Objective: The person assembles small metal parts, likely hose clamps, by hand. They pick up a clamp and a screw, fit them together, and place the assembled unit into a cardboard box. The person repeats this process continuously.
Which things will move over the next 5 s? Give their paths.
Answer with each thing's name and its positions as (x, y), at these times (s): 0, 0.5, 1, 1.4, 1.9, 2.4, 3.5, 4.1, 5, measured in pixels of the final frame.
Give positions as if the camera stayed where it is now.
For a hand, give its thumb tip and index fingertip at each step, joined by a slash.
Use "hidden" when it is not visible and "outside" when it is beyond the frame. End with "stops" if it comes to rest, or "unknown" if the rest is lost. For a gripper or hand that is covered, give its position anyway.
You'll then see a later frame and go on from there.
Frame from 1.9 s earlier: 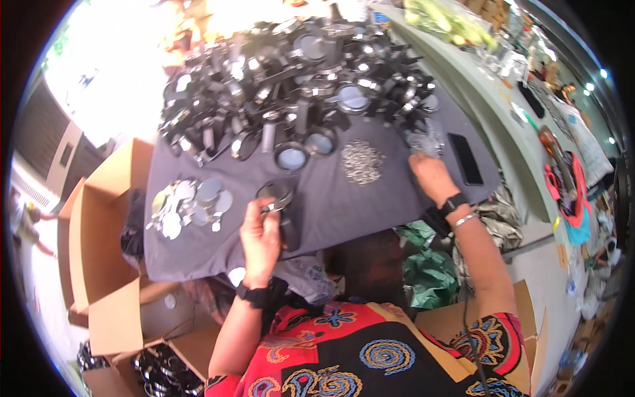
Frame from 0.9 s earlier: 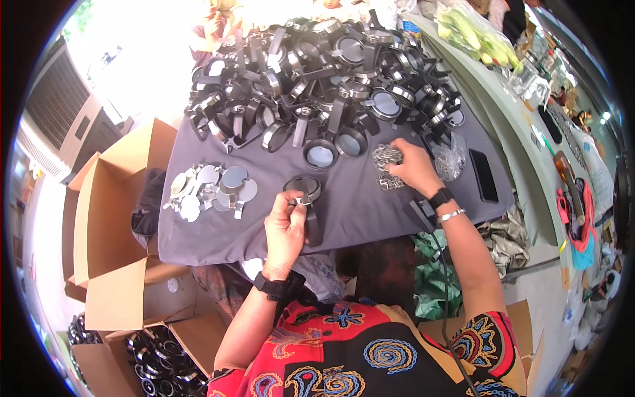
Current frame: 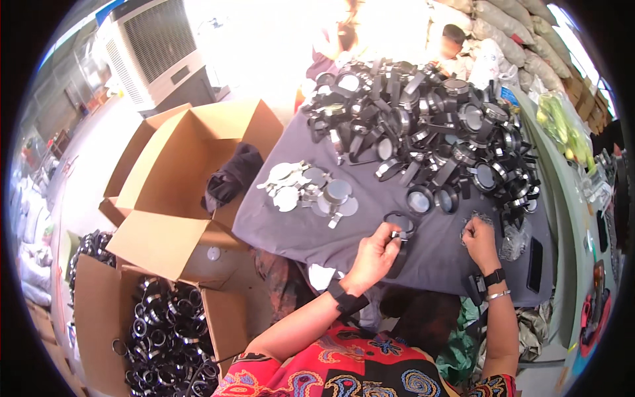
small black-handled awl: hidden hidden hidden (451, 252) hidden hidden (461, 253) (464, 238) hidden
small metal spring: hidden (462, 242) (451, 246) (441, 250) (445, 246) (453, 240) (457, 229) (449, 235) (448, 236)
right hand: (466, 230)/(468, 232) (464, 240)/(465, 242) (467, 238)/(470, 237) (443, 252)/(448, 250) (448, 246)/(447, 247) (459, 236)/(458, 238) (462, 228)/(463, 228) (455, 233)/(456, 234) (450, 237)/(450, 232)

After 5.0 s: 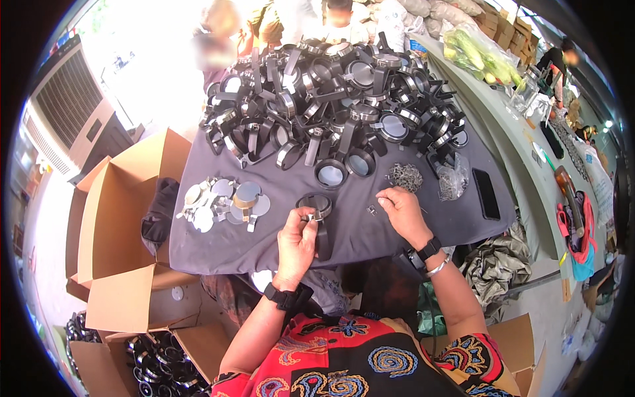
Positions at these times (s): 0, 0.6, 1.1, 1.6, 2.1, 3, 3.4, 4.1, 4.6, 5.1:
small black-handled awl: hidden hidden hidden hidden hidden hidden hidden (378, 210) (361, 212) (343, 214)
small metal spring: (377, 199) (363, 207) (347, 215) (318, 217) (316, 217) hidden hidden hidden hidden hidden
right hand: (380, 200)/(378, 195) (379, 200)/(383, 199) (352, 211)/(352, 212) (327, 221)/(329, 221) (325, 222)/(325, 220) (427, 212)/(427, 212) (423, 212)/(424, 210) (371, 214)/(369, 207) (347, 223)/(349, 223) (338, 214)/(341, 214)

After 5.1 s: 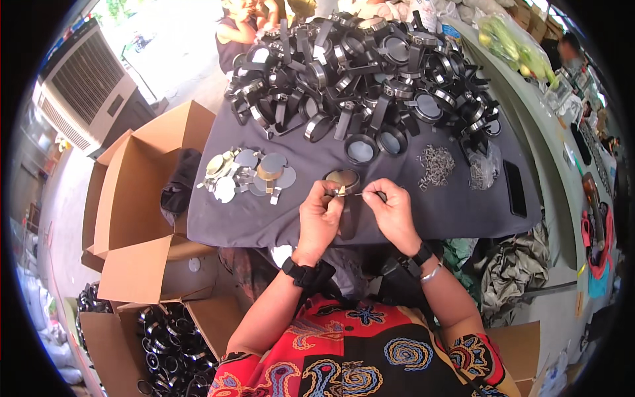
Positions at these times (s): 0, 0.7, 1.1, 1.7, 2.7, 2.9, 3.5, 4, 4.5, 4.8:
black ring lid with handle and steel band: (343, 186) (342, 186) (338, 191) (338, 193) (334, 192) (336, 189) (337, 197) (340, 196) (331, 202) (333, 202)
small black-handled awl: (371, 194) (363, 195) (359, 193) (352, 191) hidden hidden hidden hidden hidden hidden
left hand: (340, 196)/(340, 190) (338, 196)/(338, 189) (337, 196)/(337, 191) (339, 201)/(341, 196) (332, 195)/(334, 190) (330, 195)/(328, 192) (322, 200)/(319, 197) (333, 197)/(332, 197) (336, 213)/(332, 203) (339, 210)/(331, 201)
right hand: (366, 193)/(369, 193) (356, 195)/(357, 196) (352, 194)/(354, 196) (347, 203)/(354, 189) (341, 200)/(349, 188) (357, 194)/(356, 187) (380, 206)/(380, 195) (353, 210)/(355, 203) (343, 205)/(345, 196) (340, 203)/(341, 193)

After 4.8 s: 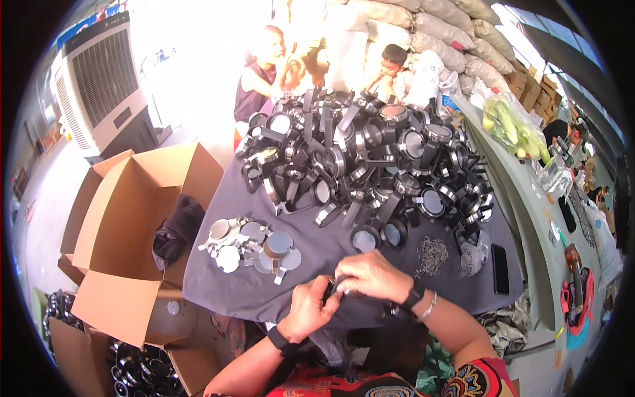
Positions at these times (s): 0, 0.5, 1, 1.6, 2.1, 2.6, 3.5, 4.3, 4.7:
black ring lid with handle and steel band: (334, 286) (347, 282) (314, 90) hidden hidden hidden hidden hidden hidden
black ring lid with handle and steel band: hidden hidden hidden hidden hidden hidden (242, 308) (334, 293) (345, 272)
left hand: (339, 293)/(332, 284) (338, 287)/(330, 279) (318, 98)/(318, 101) (116, 340)/(116, 340) (172, 388)/(169, 389) (164, 392)/(160, 391) (225, 292)/(229, 284) (321, 284)/(323, 270) (348, 286)/(344, 263)
right hand: (342, 288)/(343, 279) (358, 285)/(362, 281) (376, 297)/(384, 296) (382, 298)/(390, 295) (379, 294)/(386, 292) (379, 289)/(383, 286) (350, 297)/(340, 294) (367, 320)/(358, 324) (348, 300)/(351, 303)

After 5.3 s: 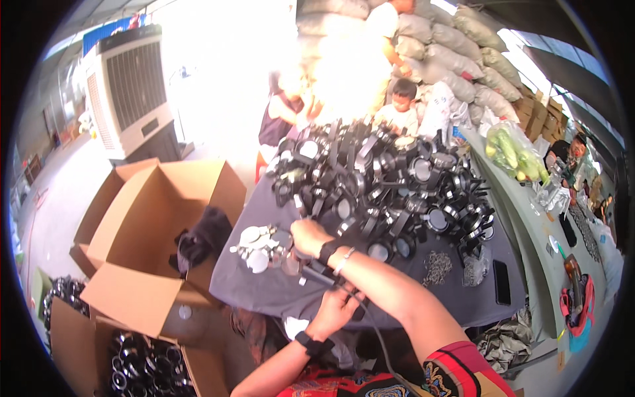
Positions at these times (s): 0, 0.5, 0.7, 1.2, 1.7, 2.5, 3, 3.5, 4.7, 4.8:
black ring lid with handle and steel band: (355, 296) (357, 302) (360, 301) (361, 304) (359, 304) (361, 302) (361, 304) (359, 279) stops
round metal disc with tab: hidden hidden hidden hidden hidden hidden (319, 249) (360, 267) stops
left hand: (363, 293)/(364, 284) (365, 296)/(365, 285) (364, 294)/(364, 285) (363, 292)/(365, 293) (365, 292)/(365, 292) (367, 294)/(364, 294) (362, 293)/(366, 286) (363, 294)/(344, 263) (366, 295)/(361, 276) (366, 295)/(361, 276)
right hand: (296, 238)/(299, 238) (295, 239)/(300, 238) (301, 237)/(304, 228) (320, 248)/(320, 248) (304, 253)/(314, 249) (308, 245)/(312, 238) (319, 247)/(319, 246) (367, 269)/(368, 264) (365, 288)/(367, 285) (365, 287)/(366, 284)

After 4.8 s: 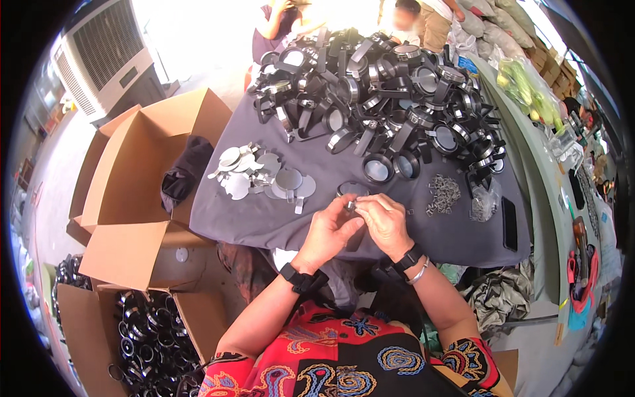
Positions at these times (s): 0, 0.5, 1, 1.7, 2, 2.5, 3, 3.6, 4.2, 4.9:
left hand: (361, 220)/(355, 197) (358, 220)/(356, 200) (347, 210)/(350, 201) (348, 208)/(354, 201) (350, 207)/(356, 201) (351, 209)/(356, 200) (346, 208)/(351, 201) (344, 209)/(349, 201) (348, 213)/(351, 207) (349, 211)/(352, 204)
right hand: (360, 210)/(361, 206) (359, 211)/(361, 209) (402, 206)/(407, 204) (382, 210)/(386, 206) (361, 210)/(364, 207) (364, 211)/(363, 208) (378, 213)/(381, 210) (473, 212)/(473, 209) (468, 212)/(467, 212) (452, 207)/(454, 200)

